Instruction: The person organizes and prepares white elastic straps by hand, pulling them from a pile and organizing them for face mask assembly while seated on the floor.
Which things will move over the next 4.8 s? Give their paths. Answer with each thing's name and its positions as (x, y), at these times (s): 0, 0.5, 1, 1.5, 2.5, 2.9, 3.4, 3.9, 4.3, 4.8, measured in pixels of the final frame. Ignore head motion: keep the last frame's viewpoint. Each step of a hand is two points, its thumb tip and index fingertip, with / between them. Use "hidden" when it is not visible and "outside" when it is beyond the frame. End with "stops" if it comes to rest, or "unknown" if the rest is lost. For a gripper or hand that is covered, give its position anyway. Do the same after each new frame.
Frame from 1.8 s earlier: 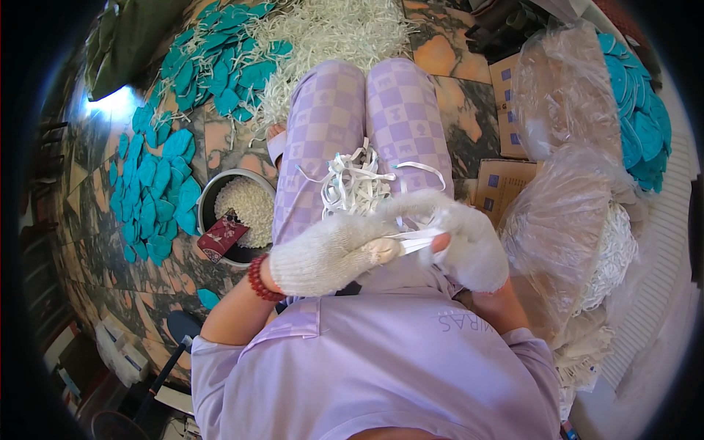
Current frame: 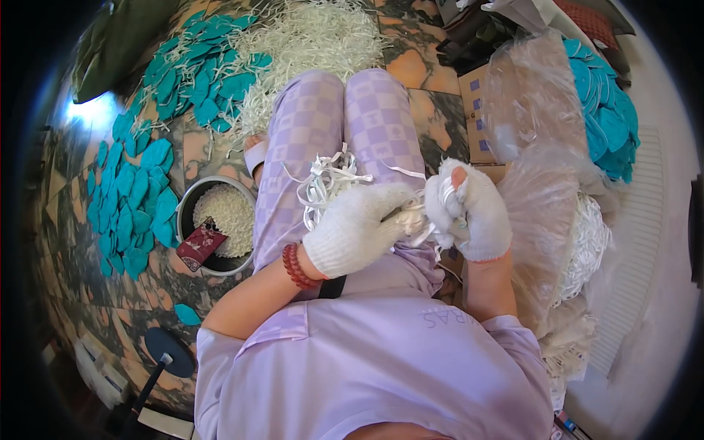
bunch of white elastic straps: (438, 205) (415, 200) (438, 196) (453, 196) (497, 196) (650, 246) hidden hidden hidden hidden
bunch of white elastic straps: hidden hidden hidden hidden hidden hidden hidden hidden (341, 174) (339, 190)
left hand: (416, 226)/(415, 215) (433, 232)/(436, 170) (428, 217)/(428, 209) (404, 238)/(396, 199) (382, 256)/(373, 268) (357, 200)/(362, 220) (333, 171)/(342, 174) (295, 182)/(308, 194) (337, 209)/(345, 224) (358, 221)/(344, 203)
right hand: (460, 176)/(461, 211) (422, 188)/(412, 177) (436, 189)/(427, 181) (517, 146)/(499, 176) (578, 160)/(566, 165) (661, 244)/(661, 241) (607, 220)/(611, 213) (384, 184)/(380, 166) (342, 176)/(348, 163) (355, 190)/(347, 185)

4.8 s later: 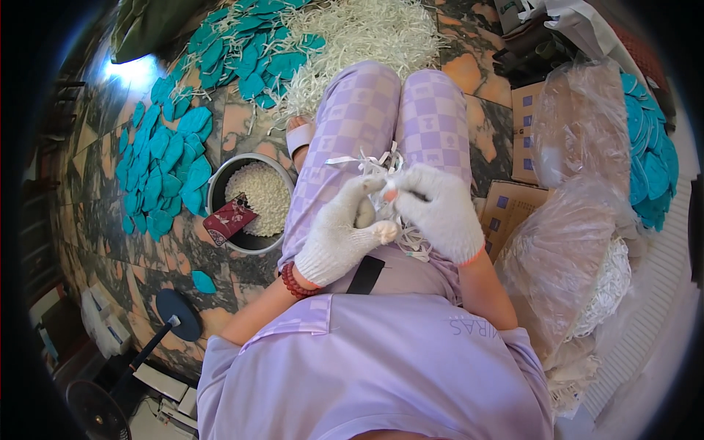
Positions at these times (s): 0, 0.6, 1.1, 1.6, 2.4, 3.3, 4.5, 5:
bunch of white elastic straps: (384, 191) (575, 201) (392, 166) (414, 174) (541, 136) (451, 173) (422, 194) (447, 191)
left hand: (398, 227)/(385, 205) (388, 251)/(384, 254) (374, 211)/(378, 225) (396, 207)/(391, 169) (408, 207)/(407, 215) (404, 206)/(404, 219) (420, 231)/(414, 236) (419, 233)/(411, 248)
right hand: (400, 195)/(393, 188) (589, 164)/(581, 170) (398, 153)/(396, 148) (430, 181)/(432, 174) (540, 167)/(538, 151) (493, 159)/(486, 166) (428, 212)/(413, 164) (479, 181)/(472, 164)

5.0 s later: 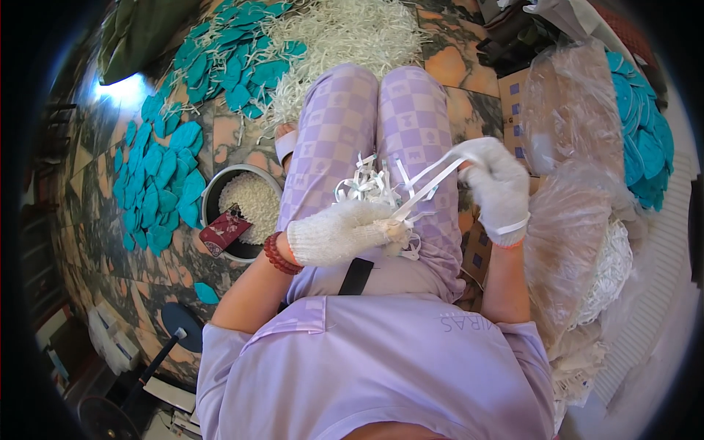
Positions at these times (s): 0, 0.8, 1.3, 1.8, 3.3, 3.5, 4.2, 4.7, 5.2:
bunch of white elastic straps: (429, 187) (410, 208) (453, 205) (459, 201) hidden hidden hidden hidden hidden
bunch of white elastic straps: hidden hidden hidden hidden hidden hidden (454, 181) (416, 206) (467, 211)
left hand: (402, 231)/(397, 247) (398, 228)/(389, 241) (401, 246)/(387, 269) (378, 265)/(364, 287) (246, 193)/(257, 186) (247, 205)/(238, 189) (418, 213)/(419, 200) (402, 210)/(397, 224) (395, 247)/(387, 240)
right hand: (462, 174)/(453, 158) (425, 202)/(411, 210) (507, 140)/(511, 170) (539, 131)/(536, 147) (465, 197)/(464, 183) (408, 191)/(409, 168) (475, 175)/(464, 173) (423, 227)/(418, 196) (557, 155)/(540, 191)

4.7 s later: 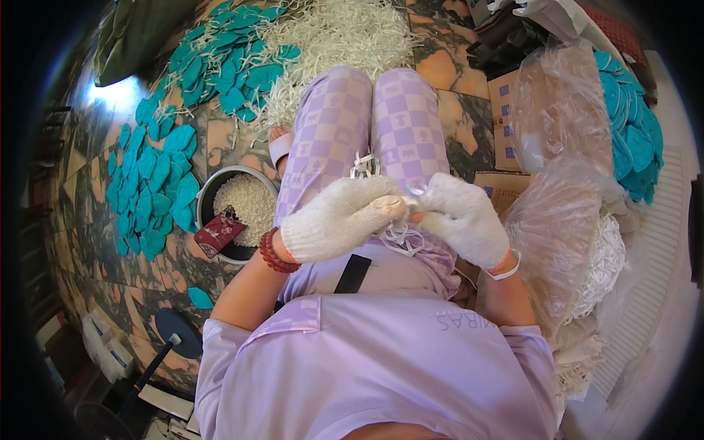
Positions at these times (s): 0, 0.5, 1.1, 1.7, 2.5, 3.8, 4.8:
bunch of white elastic straps: (411, 201) (461, 205) (536, 227) (657, 266) hidden hidden hidden
bunch of white elastic straps: hidden hidden hidden hidden hidden (448, 152) (403, 190)
left hand: (398, 204)/(393, 219) (391, 243)/(382, 237) (363, 246)/(361, 238) (344, 200)/(347, 212) (223, 204)/(226, 200) (405, 192)/(398, 200) (388, 201)/(390, 210)
right hand: (418, 222)/(412, 191) (545, 148)/(531, 183) (644, 212)/(640, 205) (671, 259)/(671, 264) (630, 211)/(626, 212) (474, 127)/(481, 113) (410, 188)/(401, 180)

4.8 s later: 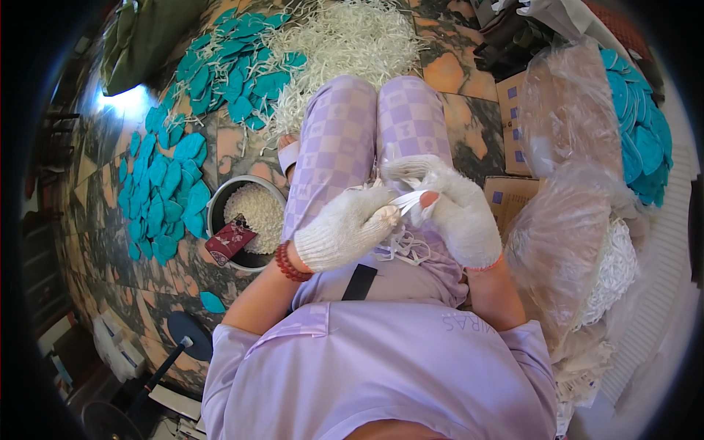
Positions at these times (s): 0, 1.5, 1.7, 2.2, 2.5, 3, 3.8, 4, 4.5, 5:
bunch of white elastic straps: (408, 201) (413, 178) (441, 208) (459, 202) (467, 207) (571, 215) hidden hidden hidden hidden
bunch of white elastic straps: hidden hidden hidden hidden hidden hidden (413, 240) (437, 249) (420, 220) (540, 214)
left hand: (393, 212)/(395, 220) (421, 201)/(412, 218) (420, 231)/(416, 247) (406, 260)/(402, 270) (383, 273)/(373, 290) (378, 262)/(368, 278) (406, 255)/(402, 230) (420, 263)/(417, 250) (406, 225)/(401, 248) (362, 236)/(362, 254)
right hand: (414, 201)/(405, 192) (437, 153)/(420, 183) (505, 129)/(503, 164) (535, 117)/(534, 142) (583, 132)/(576, 152) (648, 223)/(637, 233) (427, 253)/(423, 243) (456, 251)/(454, 247) (428, 237)/(421, 217) (609, 216)/(598, 224)

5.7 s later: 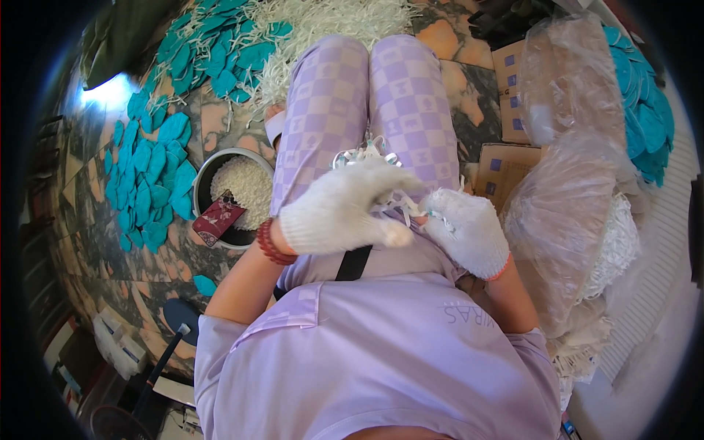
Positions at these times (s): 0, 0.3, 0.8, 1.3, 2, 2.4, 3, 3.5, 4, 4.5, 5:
bunch of white elastic straps: (424, 211) (455, 194) (449, 179) (423, 197) (514, 181) (507, 187) (666, 282) hidden hidden hidden hidden
bunch of white elastic straps: hidden hidden hidden hidden hidden hidden hidden hidden hidden (367, 168) (428, 176)
left hand: (407, 219)/(415, 192) (418, 224)/(407, 223) (433, 224)/(430, 200) (409, 213)/(405, 224) (370, 223)/(359, 237) (413, 211)/(398, 202) (399, 186)/(399, 204) (388, 182)/(391, 203) (376, 164)/(387, 177) (322, 156)/(331, 151) (421, 209)/(416, 194)
right hand: (426, 221)/(427, 210) (481, 193)/(474, 186) (470, 165)/(460, 179) (452, 196)/(442, 174) (605, 159)/(595, 180) (590, 162)/(574, 184) unknown

